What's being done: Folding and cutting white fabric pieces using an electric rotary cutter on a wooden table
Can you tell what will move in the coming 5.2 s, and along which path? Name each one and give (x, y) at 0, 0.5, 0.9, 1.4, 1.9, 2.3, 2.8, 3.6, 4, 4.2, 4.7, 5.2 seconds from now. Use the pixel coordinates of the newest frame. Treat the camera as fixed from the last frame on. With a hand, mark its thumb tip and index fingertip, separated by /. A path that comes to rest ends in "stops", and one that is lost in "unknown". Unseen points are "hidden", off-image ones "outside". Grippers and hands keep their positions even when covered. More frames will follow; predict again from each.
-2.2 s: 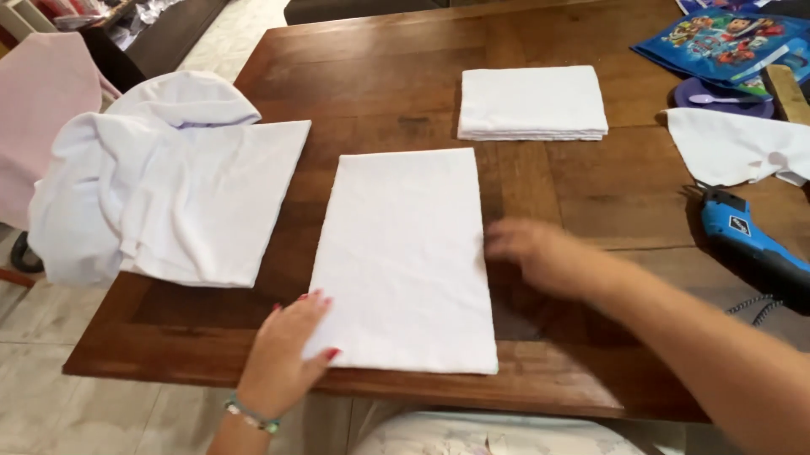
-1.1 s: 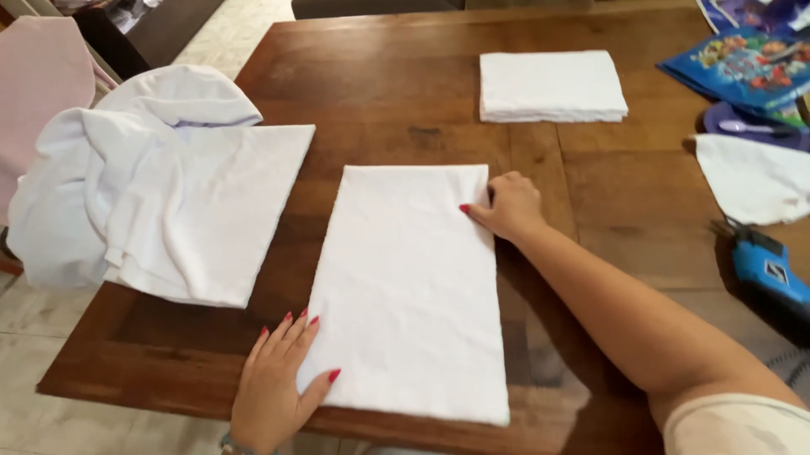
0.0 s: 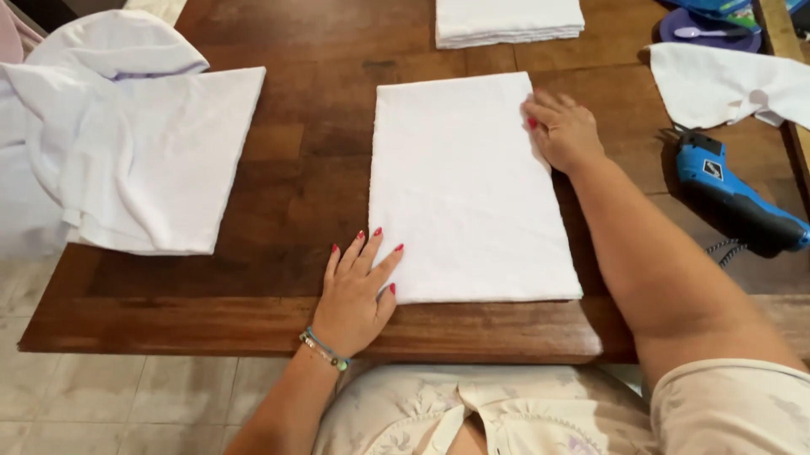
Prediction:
blue and black electric cutter: (732, 192) (732, 192) (732, 192) (732, 192) (732, 192) (732, 192) (732, 192) (732, 192) (732, 192) (732, 192) (732, 192) (710, 186)
left hand: (390, 292)/(402, 252) (442, 313)/(445, 280) (545, 309)/(565, 274) (530, 284)/(552, 268) (524, 288)/(553, 266) (524, 287)/(552, 271) (530, 285)/(554, 278) (535, 290)/(556, 279) (536, 289)/(556, 279) (535, 290)/(556, 279) (534, 289)/(557, 277) (530, 292)/(555, 259)
right hand: (534, 125)/(527, 107) (542, 144)/(547, 118) (549, 140)/(551, 120) (551, 139)/(551, 122) (553, 137)/(550, 123) (552, 138)/(550, 124) (554, 138)/(551, 123) (554, 140)/(550, 126) (555, 140)/(550, 126) (556, 142)/(551, 126) (563, 135)/(574, 93) (677, 179)/(717, 162)

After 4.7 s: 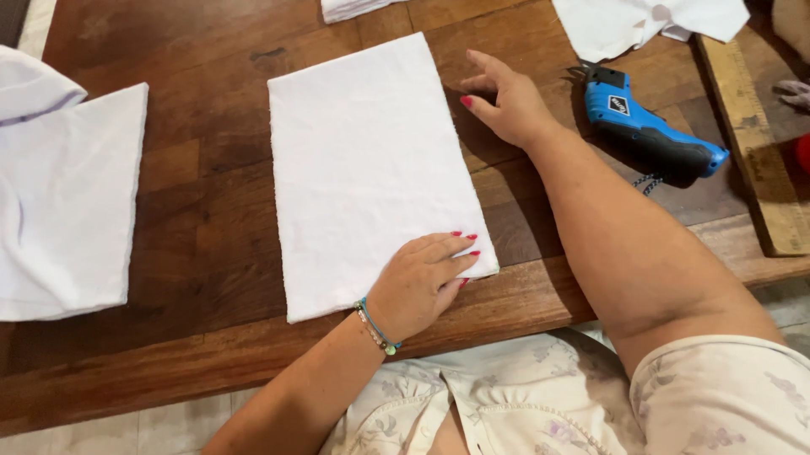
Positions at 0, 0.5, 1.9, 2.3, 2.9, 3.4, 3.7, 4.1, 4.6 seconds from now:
long folded white fabric piece: (372, 177) (372, 177) (372, 177) (372, 177) (364, 169) stops
blue and black electric cutter: (642, 126) (633, 124) (593, 317) (583, 316) (582, 315) (582, 319) (572, 324) stops
left hand: (459, 275)/(479, 258) (450, 281)/(467, 243) (490, 251)/(482, 185) (489, 257)/(480, 187) (476, 241)/(491, 246) (472, 263)/(496, 252) (467, 251)/(474, 251) (470, 250)/(482, 257) (476, 260)/(483, 261)
right hand: (468, 100)/(470, 51) (593, 124)/(632, 96) (585, 350)/(588, 279) (578, 347)/(574, 282) (578, 349)/(572, 281) (590, 352)/(589, 283) (575, 352)/(579, 289) stops

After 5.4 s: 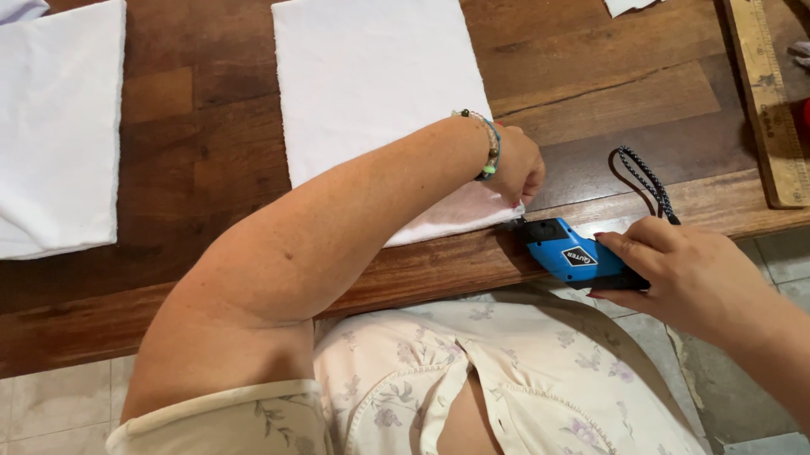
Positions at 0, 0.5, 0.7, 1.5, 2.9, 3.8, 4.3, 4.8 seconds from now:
long folded white fabric piece: (386, 109) (390, 106) (392, 108) (392, 109) (399, 112) (398, 126) stops
blue and black electric cutter: (607, 260) (578, 266) (564, 268) (472, 284) (382, 298) (529, 267) (648, 119) (650, 126)
left hand: (512, 205)/(516, 205) (517, 203)/(516, 202) (517, 205)/(522, 201) (516, 200)/(523, 200) (516, 205)/(521, 205) (456, 165)/(478, 132) (383, 264)/(394, 226) (343, 265)/(365, 245)
right hand: (598, 296)/(604, 233) (574, 302)/(578, 239) (561, 304)/(564, 243) (479, 322)/(482, 261) (379, 338)/(392, 283) (539, 316)/(537, 250) (625, 144)/(668, 119) (489, 248)/(474, 232)

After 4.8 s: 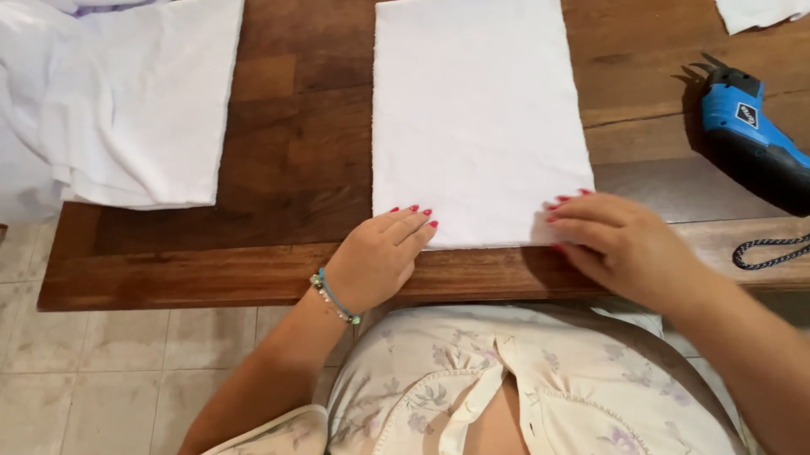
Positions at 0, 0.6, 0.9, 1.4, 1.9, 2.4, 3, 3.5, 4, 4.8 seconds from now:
long folded white fabric piece: (478, 116) (476, 115) (474, 114) (476, 110) (474, 122) (473, 126) (480, 134) stops
left hand: (409, 247)/(434, 229) (398, 242)/(419, 229) (426, 252)/(428, 224) (447, 227)/(453, 214) (381, 228)/(413, 215) (373, 214)/(395, 203) outside (400, 12)/(398, 5) (395, 11)/(395, 6) (410, 8)/(411, 2)
right hand: (560, 248)/(548, 230) (508, 247)/(490, 229) (508, 242)/(492, 230) (506, 234)/(495, 220) (572, 230)/(550, 216) (598, 202)/(573, 184) outside outside outside outside

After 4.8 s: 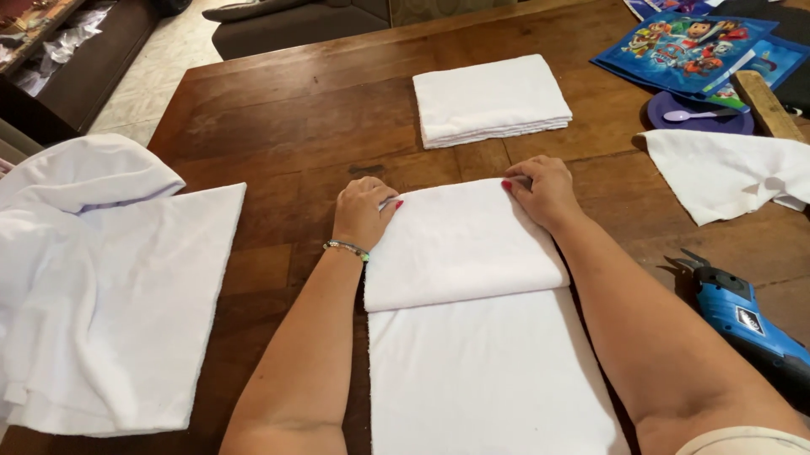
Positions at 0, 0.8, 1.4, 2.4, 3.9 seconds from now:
long folded white fabric piece: (471, 306) (468, 307) (473, 320) (407, 404) (545, 373)
blue and black electric cutter: (762, 341) (762, 341) (762, 341) outside outside
left hand: (395, 205)/(396, 200) (386, 206)/(388, 189) outside/(519, 433) outside (692, 402)/(682, 341)
right hand: (509, 185)/(508, 175) (515, 185)/(511, 172) (530, 185)/(523, 169) outside/(788, 437) outside

